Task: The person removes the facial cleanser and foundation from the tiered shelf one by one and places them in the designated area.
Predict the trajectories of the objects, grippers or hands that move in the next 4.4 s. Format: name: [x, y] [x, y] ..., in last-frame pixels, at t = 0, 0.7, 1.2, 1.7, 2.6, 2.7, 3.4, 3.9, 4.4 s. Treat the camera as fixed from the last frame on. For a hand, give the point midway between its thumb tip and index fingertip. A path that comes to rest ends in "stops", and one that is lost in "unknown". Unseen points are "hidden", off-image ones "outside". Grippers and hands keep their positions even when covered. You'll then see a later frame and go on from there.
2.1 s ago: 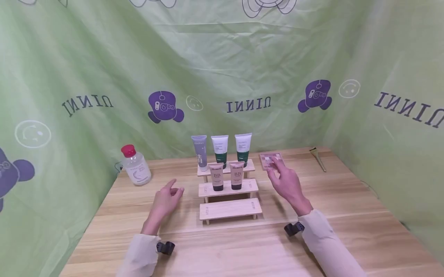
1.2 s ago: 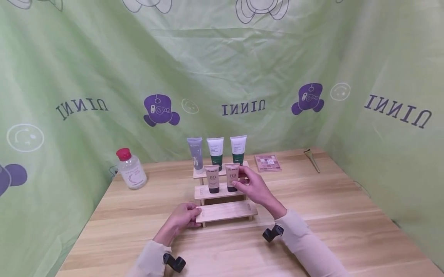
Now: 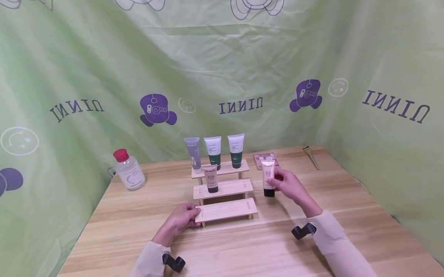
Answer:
pink BB cream tube with black cap: [268, 178] [262, 197] [262, 199] [262, 200] [260, 196] stops
pink BB cream tube with black cap: [211, 178] [211, 178] [211, 178] [211, 178] [211, 178] [211, 178] [211, 179] [220, 176] [257, 169]
right hand: [269, 179] [264, 198] [264, 199] [266, 200] [221, 176] [216, 178] [211, 181] [220, 177] [258, 172]

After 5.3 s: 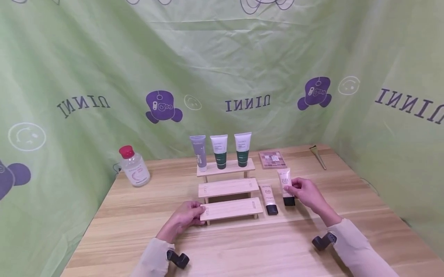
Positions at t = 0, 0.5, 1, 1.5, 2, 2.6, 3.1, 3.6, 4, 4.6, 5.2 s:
pink BB cream tube with black cap: [286, 187] [286, 193] [285, 195] stops
white and green cleanser tube: [243, 149] [243, 149] [243, 149] [243, 149] [243, 149] [243, 149] [243, 149] [243, 150] [243, 150] [265, 153] [303, 161]
right hand: [288, 188] [288, 194] [287, 196] [289, 196] [292, 195] [281, 168] [252, 153] [243, 149] [242, 150] [263, 154] [302, 162]

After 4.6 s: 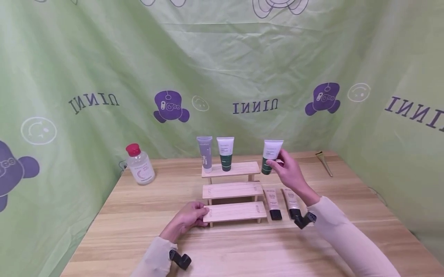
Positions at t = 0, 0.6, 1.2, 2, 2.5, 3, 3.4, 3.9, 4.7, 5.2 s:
white and green cleanser tube: [271, 156] [310, 166] [315, 183] [309, 197] [309, 199] [308, 200] [308, 201] [309, 201] [306, 196] [306, 196]
right hand: [269, 157] [309, 167] [314, 183] [312, 198] [312, 200] [310, 201] [312, 202] [315, 198] [257, 155] [228, 154]

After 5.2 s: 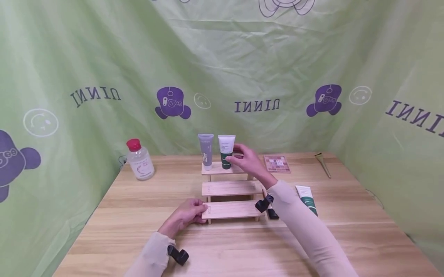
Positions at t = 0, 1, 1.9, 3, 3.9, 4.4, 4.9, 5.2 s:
white and green cleanser tube: [226, 152] [261, 153] [316, 170] [326, 196] [325, 199] stops
right hand: [229, 152] [258, 155] [316, 174] [329, 200] [328, 205] [331, 204] [331, 202] [335, 191]

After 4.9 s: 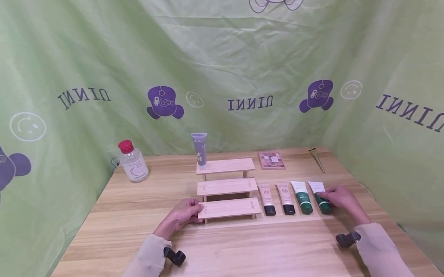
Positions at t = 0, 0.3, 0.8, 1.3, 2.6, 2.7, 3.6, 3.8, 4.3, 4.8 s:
lavender-gray cleanser tube: [201, 150] [201, 150] [201, 150] [201, 150] [204, 148] [206, 147] [293, 151] [309, 158] [334, 170] [339, 183]
right hand: [325, 196] [328, 185] [293, 160] [228, 153] [200, 151] [202, 150] [290, 155] [307, 162] [334, 172] [339, 183]

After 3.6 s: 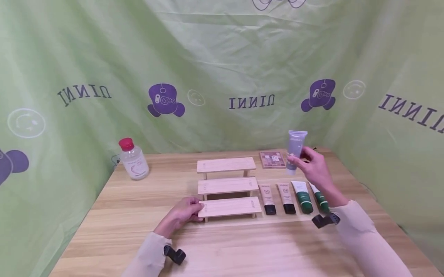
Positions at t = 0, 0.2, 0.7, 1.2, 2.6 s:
lavender-gray cleanser tube: [295, 151] [310, 158] [336, 170] [340, 183] [336, 194]
right hand: [292, 155] [308, 162] [336, 172] [340, 183] [339, 195]

